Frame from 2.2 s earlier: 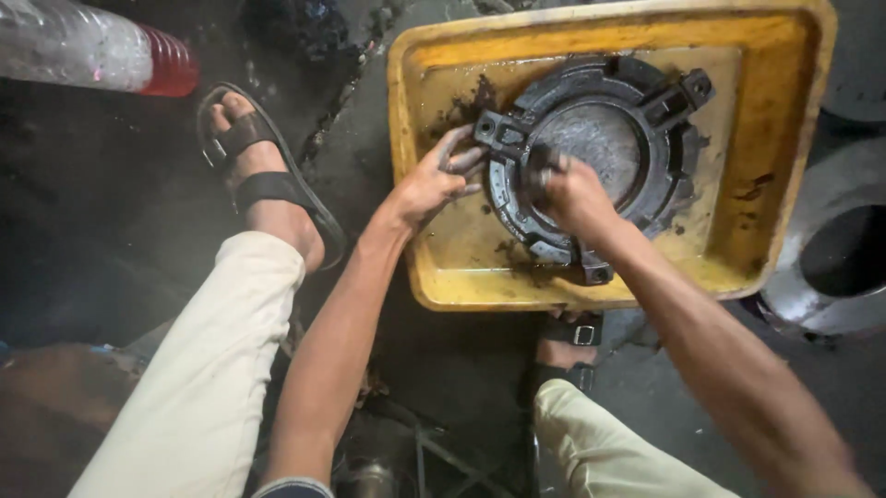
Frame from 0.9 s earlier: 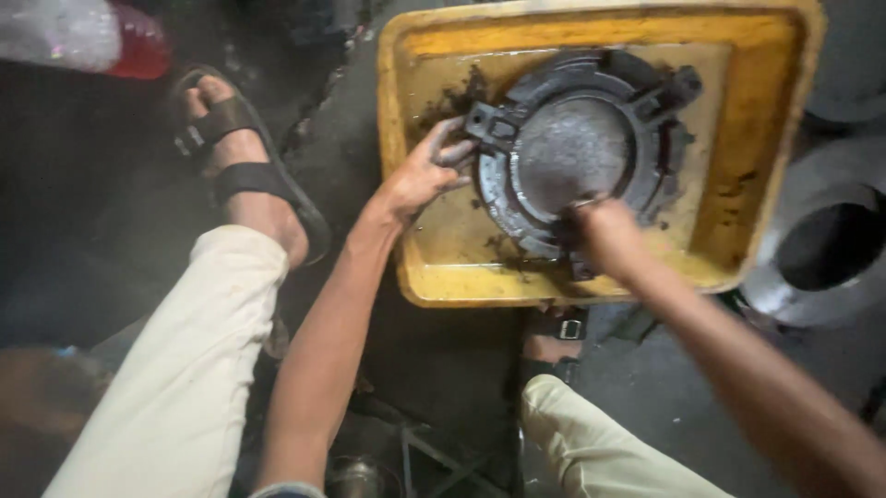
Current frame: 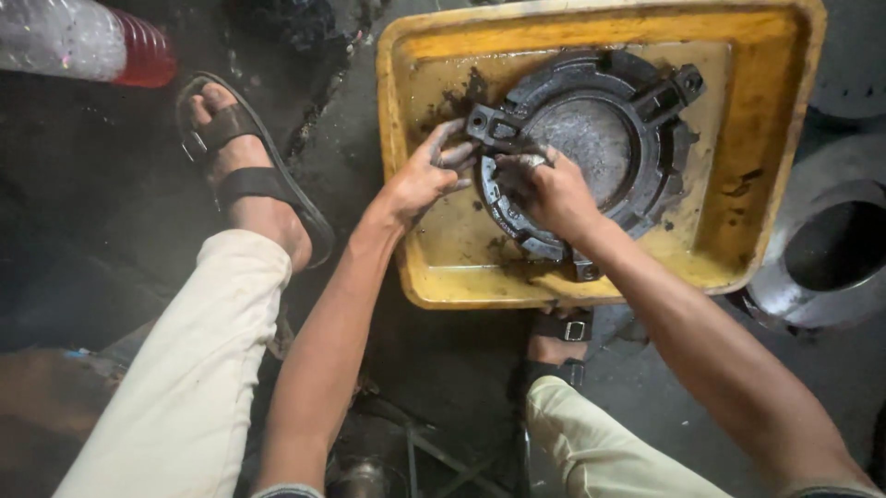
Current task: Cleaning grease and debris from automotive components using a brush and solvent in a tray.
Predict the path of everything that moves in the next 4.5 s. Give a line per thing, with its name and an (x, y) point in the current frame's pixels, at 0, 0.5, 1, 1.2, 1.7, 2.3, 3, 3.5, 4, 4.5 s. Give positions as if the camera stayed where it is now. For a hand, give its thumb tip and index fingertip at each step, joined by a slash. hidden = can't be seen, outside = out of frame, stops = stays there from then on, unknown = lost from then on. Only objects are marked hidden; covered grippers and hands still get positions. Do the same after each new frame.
dark greasy scrubbing rag: (514, 172) (529, 223) (580, 239) (604, 216) (618, 197) (608, 175) (578, 162) (593, 137) (606, 90) (537, 113)
right hand: (510, 195)/(501, 167) (537, 243)/(530, 218) (592, 255)/(579, 233) (603, 231)/(593, 212) (642, 158)/(609, 160) (631, 123)/(621, 162) (599, 103)/(592, 154) (588, 131)/(600, 104) (586, 88)/(597, 78) (531, 124)/(535, 113)

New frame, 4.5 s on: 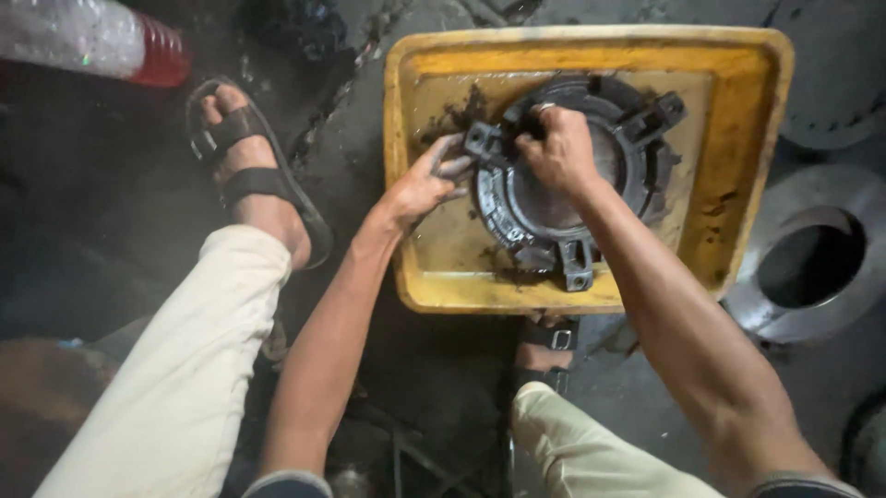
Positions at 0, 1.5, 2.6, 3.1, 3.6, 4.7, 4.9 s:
round metal clutch pressure plate: (577, 176) (563, 177) (565, 185) (556, 186) (558, 177) (559, 183) (561, 190)
dark greasy scrubbing rag: (529, 129) (506, 149) (562, 187) (497, 205) (500, 247) (606, 205) (602, 238)
right hand: (522, 139)/(527, 129) (522, 164)/(500, 129) (563, 192)/(549, 180) (501, 217)/(489, 190) (506, 265)/(506, 250) (597, 219)/(622, 210) (594, 240)/(626, 208)

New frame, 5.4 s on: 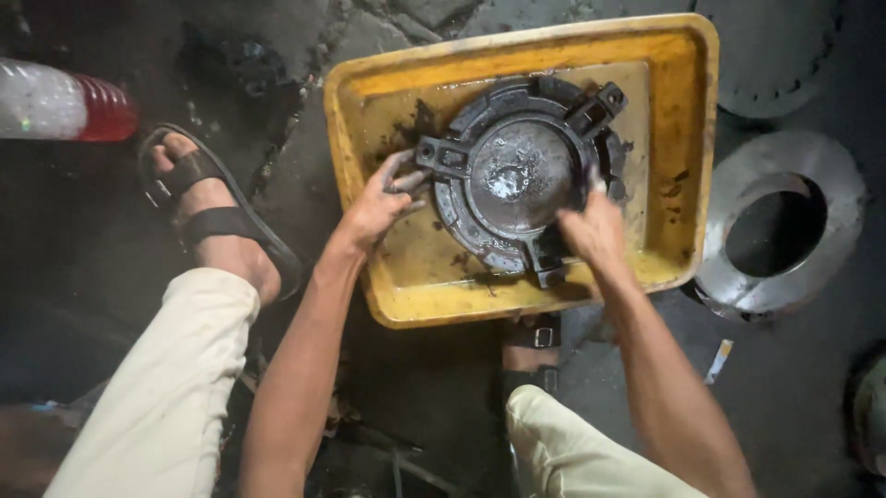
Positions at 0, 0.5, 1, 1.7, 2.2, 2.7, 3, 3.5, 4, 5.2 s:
dark greasy scrubbing rag: (568, 221) (556, 204) (582, 176) (590, 202) (593, 189) (599, 206) (591, 182) (594, 206) (594, 229) (581, 238)
right hand: (561, 213)/(595, 173) (556, 197)/(580, 190) (580, 194)/(603, 182) (595, 209)/(608, 199) (597, 199)/(607, 187) (599, 209)/(608, 189) (595, 193)/(605, 185) (600, 207)/(608, 194) (598, 230)/(610, 219) (590, 219)/(608, 216)

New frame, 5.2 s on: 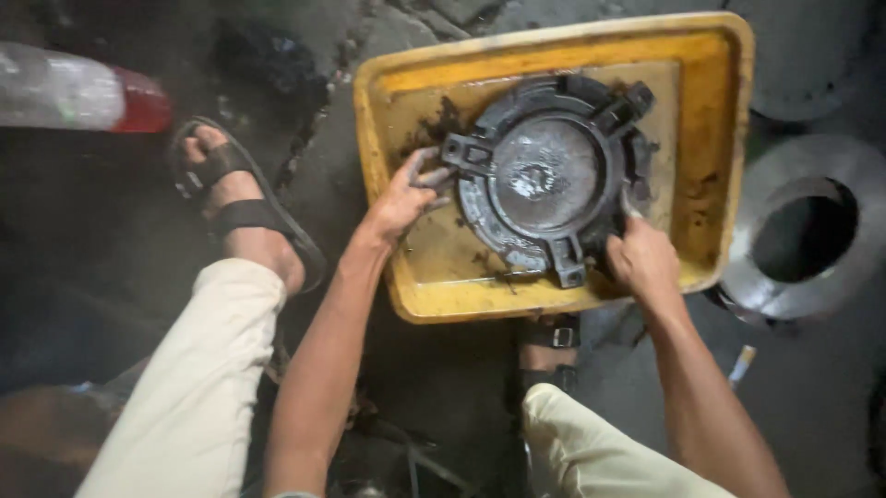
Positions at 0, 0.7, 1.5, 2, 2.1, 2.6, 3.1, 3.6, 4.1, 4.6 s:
dark greasy scrubbing rag: (606, 246) (615, 243) (639, 196) (659, 164) (651, 171) (649, 149) (644, 132) (607, 145) (605, 162) (579, 183)
right hand: (617, 228)/(634, 226) (620, 235)/(637, 231) (639, 211)/(661, 206) (665, 178)/(670, 159) (654, 175)/(667, 159) (670, 150)/(673, 140) (646, 144)/(661, 120) (613, 151)/(619, 146) (596, 179)/(614, 171) (570, 187)/(598, 174)

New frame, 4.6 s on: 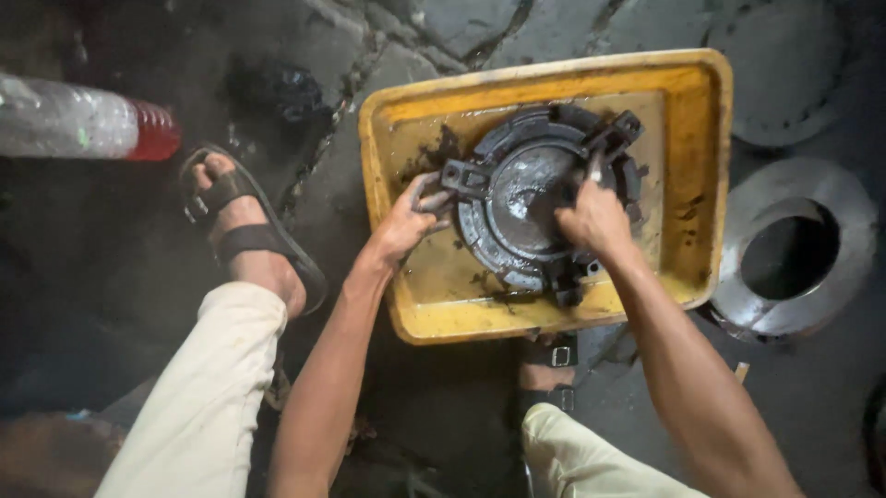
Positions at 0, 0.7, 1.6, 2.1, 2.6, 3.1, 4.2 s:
dark greasy scrubbing rag: (570, 198) (500, 230) (480, 224) (461, 226) (475, 214) (514, 209) (491, 207)
right hand: (562, 202)/(588, 189) (503, 237)/(499, 194) (469, 209)/(450, 185) (458, 200)/(444, 182) (481, 214)/(482, 185) (532, 228)/(510, 200) (500, 225)/(492, 208)

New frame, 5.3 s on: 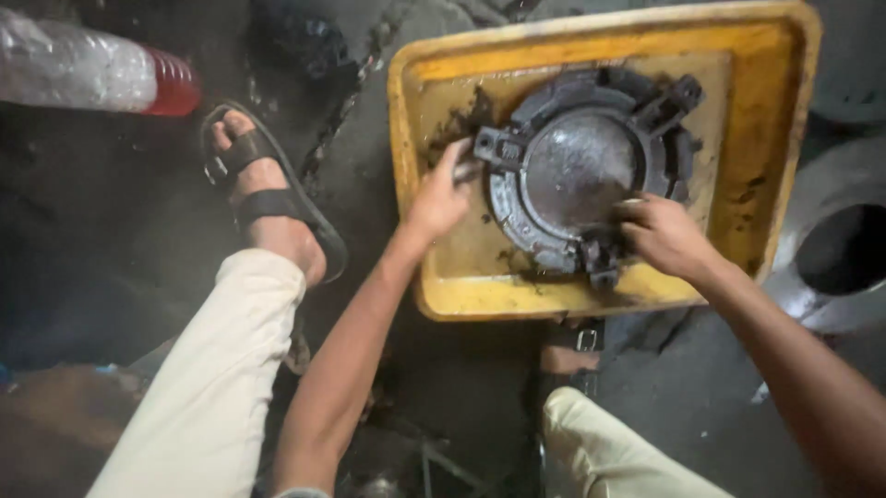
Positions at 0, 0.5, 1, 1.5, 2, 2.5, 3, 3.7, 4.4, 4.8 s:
round metal clutch pressure plate: (587, 170) (595, 167) (598, 174) (602, 174) (671, 214) (623, 148) (614, 160) (629, 155) (618, 147) (628, 154)
dark greasy scrubbing rag: (619, 225) (730, 237) (742, 253) (756, 265) (803, 268) (687, 204) (697, 138) (652, 113) (587, 264) (578, 228)
left hand: (467, 197)/(469, 144) (547, 231)/(552, 221) (551, 233)/(554, 223) (540, 245)/(563, 224) (628, 305)/(583, 235) (558, 124)/(563, 128) (524, 149)/(547, 142) (542, 147)/(541, 146) (521, 152)/(527, 163) (551, 169)/(527, 139)
right hand: (630, 240)/(623, 228) (755, 249)/(733, 218) (770, 264)/(757, 232) (785, 281)/(772, 246) (854, 289)/(825, 271) (705, 202)/(711, 179) (677, 130)/(692, 104) (610, 144)/(646, 95) (572, 286)/(570, 258) (560, 228)/(579, 195)

